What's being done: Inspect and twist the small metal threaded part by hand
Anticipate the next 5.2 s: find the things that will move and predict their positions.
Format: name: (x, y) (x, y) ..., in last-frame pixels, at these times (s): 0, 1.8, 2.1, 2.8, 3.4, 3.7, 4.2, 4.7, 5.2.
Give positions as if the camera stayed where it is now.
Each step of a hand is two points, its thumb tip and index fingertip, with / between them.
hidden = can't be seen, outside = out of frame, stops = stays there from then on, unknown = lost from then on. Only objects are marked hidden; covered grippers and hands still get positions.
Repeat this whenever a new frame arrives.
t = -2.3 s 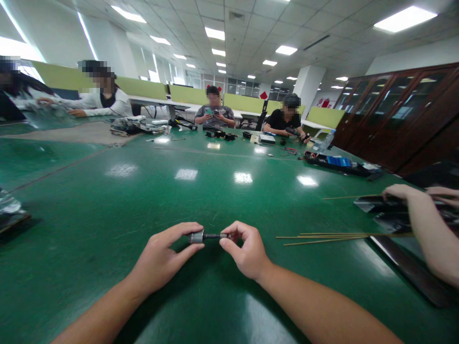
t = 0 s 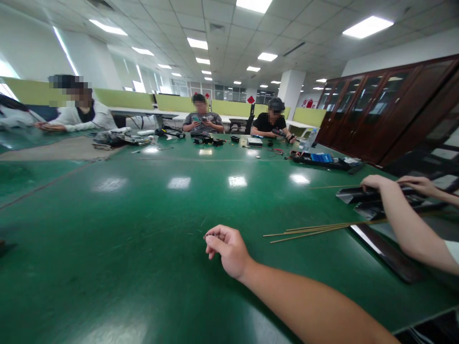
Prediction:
small metal threaded part: hidden hidden hidden (146, 242) (194, 244) stops
right hand: (207, 237)/(206, 240) (192, 284)/(183, 278) (191, 286)/(182, 280) (195, 264)/(195, 250) (198, 254)/(202, 254) (192, 262)/(199, 252) (196, 251)/(195, 246) stops

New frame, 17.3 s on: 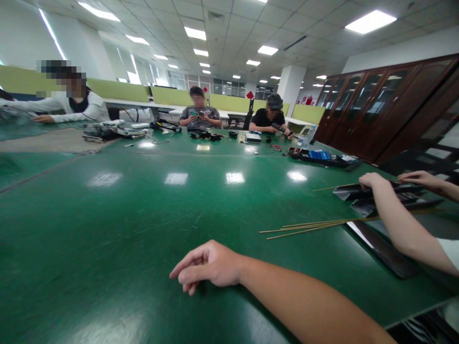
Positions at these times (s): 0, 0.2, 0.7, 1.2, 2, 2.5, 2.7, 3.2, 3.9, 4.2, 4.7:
small metal threaded part: hidden hidden hidden (132, 202) (189, 237) (195, 235) (196, 236) (195, 235) (193, 238) stops
right hand: (177, 282)/(171, 279) (177, 282)/(171, 279) (179, 284)/(171, 278) (192, 247)/(190, 235) (194, 253)/(193, 235) (194, 246)/(194, 233) (195, 243)/(196, 233) (195, 244)/(195, 234) (192, 242)/(194, 239) stops

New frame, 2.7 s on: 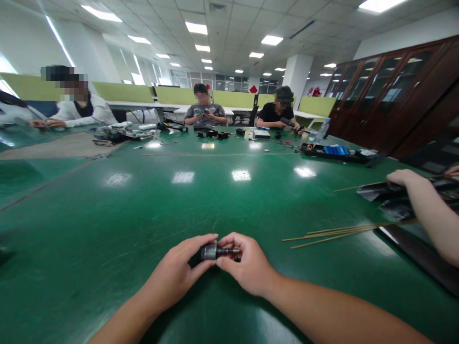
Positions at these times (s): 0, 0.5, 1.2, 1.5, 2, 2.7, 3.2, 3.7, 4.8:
small metal threaded part: (218, 251) (217, 251) (216, 256) (216, 257) (215, 258) (213, 259) (210, 258) stops
left hand: (210, 261)/(214, 238) (209, 261)/(212, 236) (208, 266)/(211, 246) (207, 267)/(211, 248) (207, 267)/(212, 248) (204, 268)/(209, 249) (203, 267)/(207, 248) stops
right hand: (218, 260)/(217, 248) (218, 262)/(217, 249) (216, 261)/(217, 255) (216, 263)/(216, 258) (217, 264)/(217, 259) (216, 265)/(216, 260) (217, 264)/(218, 260) stops

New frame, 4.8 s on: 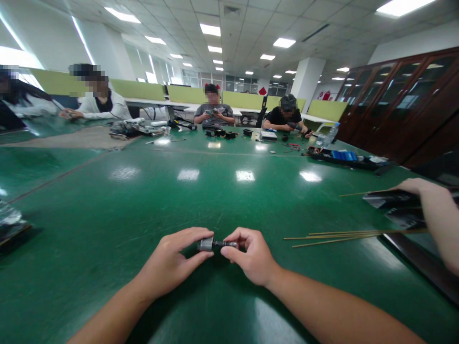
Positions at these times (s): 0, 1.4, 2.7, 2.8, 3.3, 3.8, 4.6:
left hand: (207, 252)/(213, 235) (205, 250)/(210, 233) (202, 248)/(207, 231) stops

